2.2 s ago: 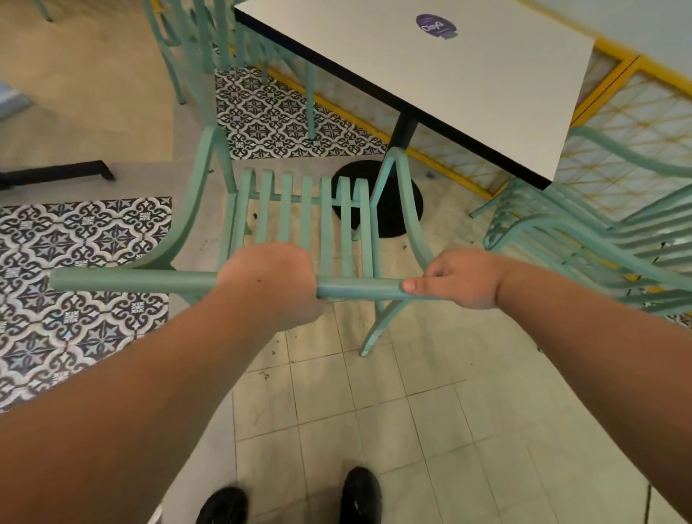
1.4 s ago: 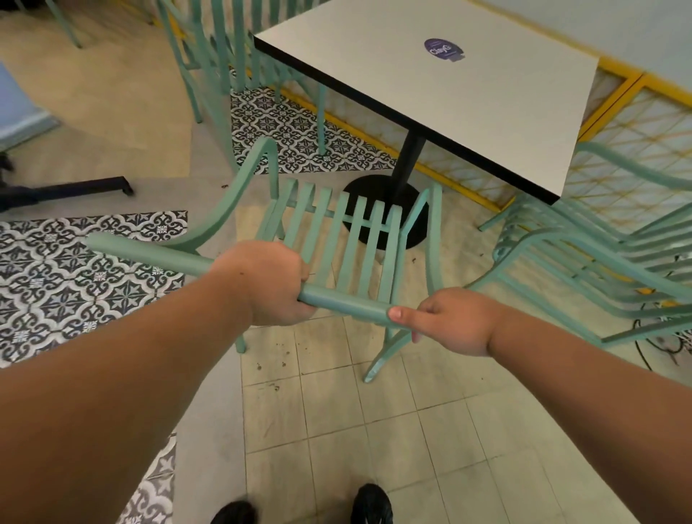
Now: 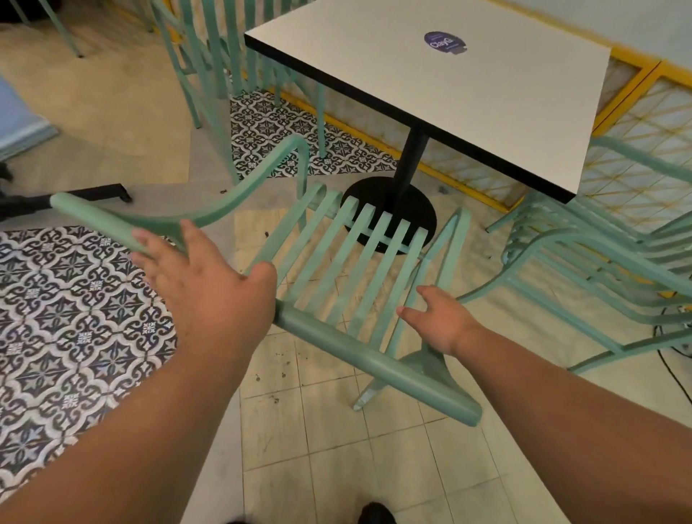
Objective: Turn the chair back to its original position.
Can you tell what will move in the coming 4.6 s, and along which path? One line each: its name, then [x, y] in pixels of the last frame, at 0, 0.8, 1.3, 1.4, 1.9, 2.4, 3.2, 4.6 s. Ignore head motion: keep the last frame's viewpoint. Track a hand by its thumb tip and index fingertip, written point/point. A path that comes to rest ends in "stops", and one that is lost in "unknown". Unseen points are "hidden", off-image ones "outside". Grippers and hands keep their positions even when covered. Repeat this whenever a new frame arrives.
mint green slatted armchair: [330, 286] [320, 280] [302, 296] [303, 295] [296, 284] [294, 264] [276, 225] [346, 282]
left hand: [253, 265]/[187, 218] [248, 272]/[224, 290] [189, 270]/[169, 284] [188, 267]/[166, 281] [197, 247]/[181, 261] [208, 241]/[194, 258] [195, 261]/[185, 223] outside
right hand: [398, 305]/[420, 284] [428, 308]/[425, 288] [399, 326]/[393, 307] [399, 323]/[393, 306] [399, 308]/[394, 285] [344, 287]/[360, 301] [268, 335]/[282, 283] outside

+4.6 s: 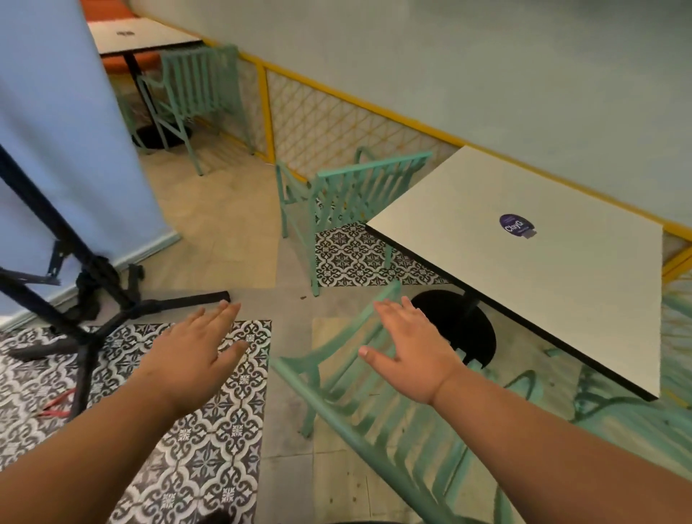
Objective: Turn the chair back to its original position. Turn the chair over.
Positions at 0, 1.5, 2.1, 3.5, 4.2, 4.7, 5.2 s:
left hand: [246, 335]/[235, 295] [218, 143]/[227, 140] [272, 103]/[285, 104] [311, 205]/[310, 206] [314, 191]/[306, 198] [304, 185]/[298, 192] [304, 181]/[298, 186]
right hand: [359, 347]/[375, 300] [290, 166]/[315, 158] [312, 117]/[337, 115] [333, 167]/[341, 175] [326, 165]/[331, 171] [305, 157]/[310, 168] [296, 153]/[302, 163]

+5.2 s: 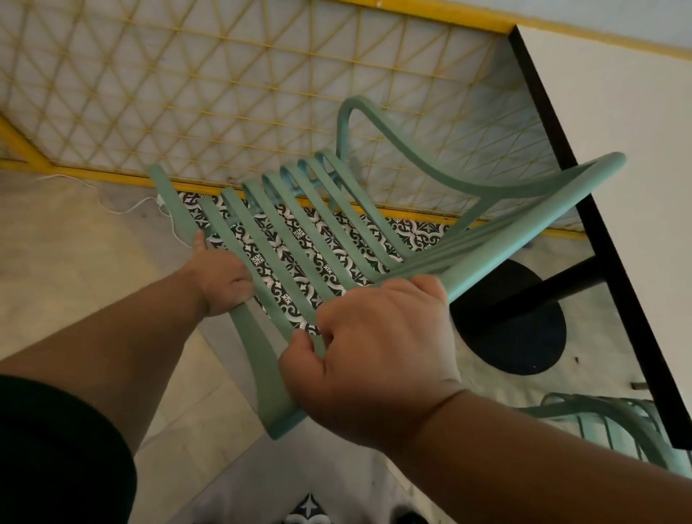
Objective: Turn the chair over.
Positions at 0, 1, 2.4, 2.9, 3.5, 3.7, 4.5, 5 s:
mint green slatted armchair: [346, 270] [370, 260] [337, 264] [307, 245] [307, 236] [313, 233] [324, 230] [324, 235]
left hand: [249, 274]/[239, 290] [398, 337]/[380, 331] [255, 331]/[251, 329] [186, 297]/[169, 296] [172, 293]/[156, 294] [206, 302]/[175, 304] [329, 287]/[302, 294] [322, 284]/[301, 290]
right hand: [296, 326]/[356, 358] [472, 245]/[500, 256] [389, 260]/[466, 288] [330, 258]/[407, 288] [314, 262]/[389, 292] [315, 260]/[391, 294] [421, 297]/[462, 286] [447, 286]/[492, 287]

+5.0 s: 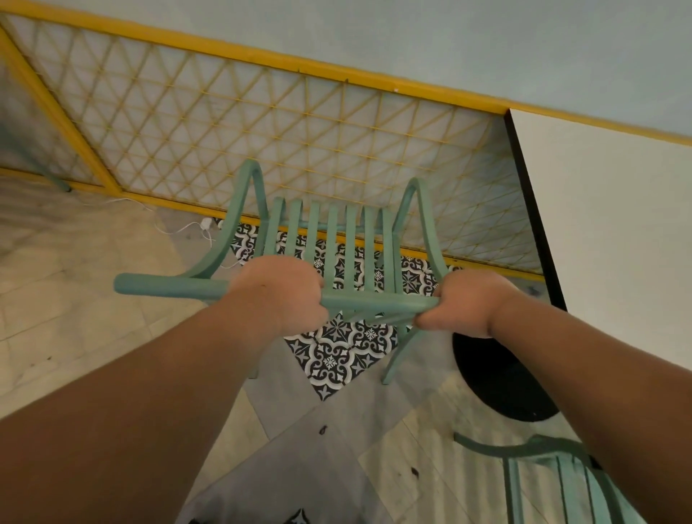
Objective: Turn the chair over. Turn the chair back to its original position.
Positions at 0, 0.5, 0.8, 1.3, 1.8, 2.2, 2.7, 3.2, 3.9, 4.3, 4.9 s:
mint green slatted armchair: [327, 270] [328, 267] [330, 266] [322, 257] [318, 250] [322, 253] [327, 265] [295, 280] [292, 276] [289, 271] [305, 280]
left hand: [321, 305]/[306, 308] [286, 295]/[268, 297] [265, 290]/[246, 288] [275, 302]/[255, 293] [346, 309]/[328, 311] [342, 312]/[325, 311] [316, 313]/[297, 310] [250, 310]/[231, 300] [258, 339]/[251, 313] [318, 334]/[273, 326] [308, 328]/[273, 318]
right hand: [412, 315]/[450, 320] [381, 322]/[414, 332] [361, 319]/[394, 333] [339, 314]/[382, 329] [359, 327]/[388, 330] [413, 313]/[401, 329] [383, 312]/[376, 333] [322, 331]/[309, 342] [290, 339]/[290, 352] [324, 353]/[311, 348] [356, 310]/[366, 321]

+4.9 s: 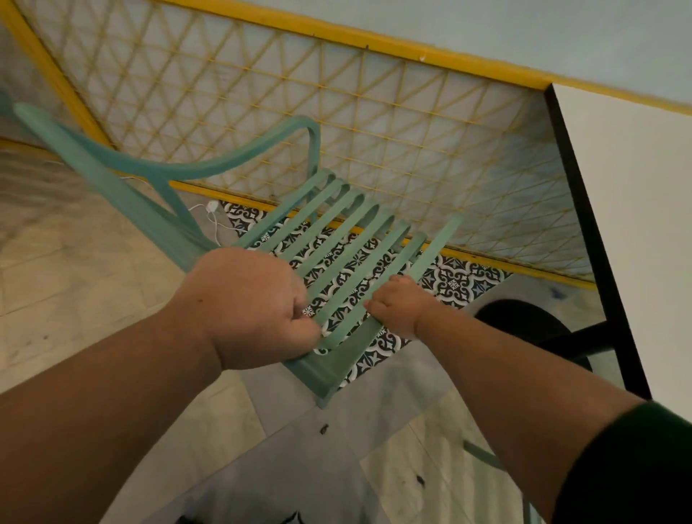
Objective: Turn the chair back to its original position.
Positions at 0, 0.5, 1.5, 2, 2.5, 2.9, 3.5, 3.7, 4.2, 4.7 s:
mint green slatted armchair: [308, 265] [303, 259] [294, 269] [291, 273] [295, 275] [294, 275] [303, 270] [307, 267] [312, 269] [310, 272]
left hand: [306, 322]/[264, 308] [298, 315]/[257, 305] [201, 301]/[227, 295] [175, 289]/[203, 276] [175, 261]/[135, 192] [155, 257]/[126, 192] [162, 229]/[152, 170] [156, 216]/[154, 159] [162, 192]/[166, 139] [263, 338]/[229, 330]
right hand: [366, 303]/[377, 316] [376, 299]/[382, 315] [342, 346]/[348, 334] [305, 336]/[320, 334] [333, 332]/[366, 333] [354, 324]/[391, 321] [354, 332]/[393, 336] [358, 342]/[378, 339] [356, 348]/[359, 341] [350, 345]/[371, 350]

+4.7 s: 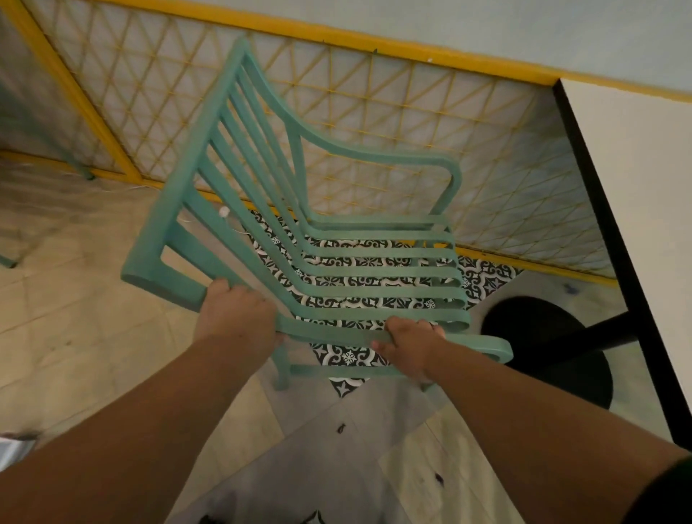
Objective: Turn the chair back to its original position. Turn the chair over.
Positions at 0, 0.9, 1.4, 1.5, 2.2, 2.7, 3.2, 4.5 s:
mint green slatted armchair: [324, 272] [337, 265] [341, 260] stops
left hand: [290, 333]/[256, 326] [292, 309]/[268, 289] [311, 309]/[298, 274] [324, 293]/[316, 249] [27, 2]/outside outside outside outside
right hand: [371, 339]/[392, 344] [372, 327]/[393, 335] [379, 323]/[395, 318] [384, 324]/[400, 309] [448, 117]/[500, 70] [452, 21]/[491, 13] outside/[414, 10] outside/[358, 20]

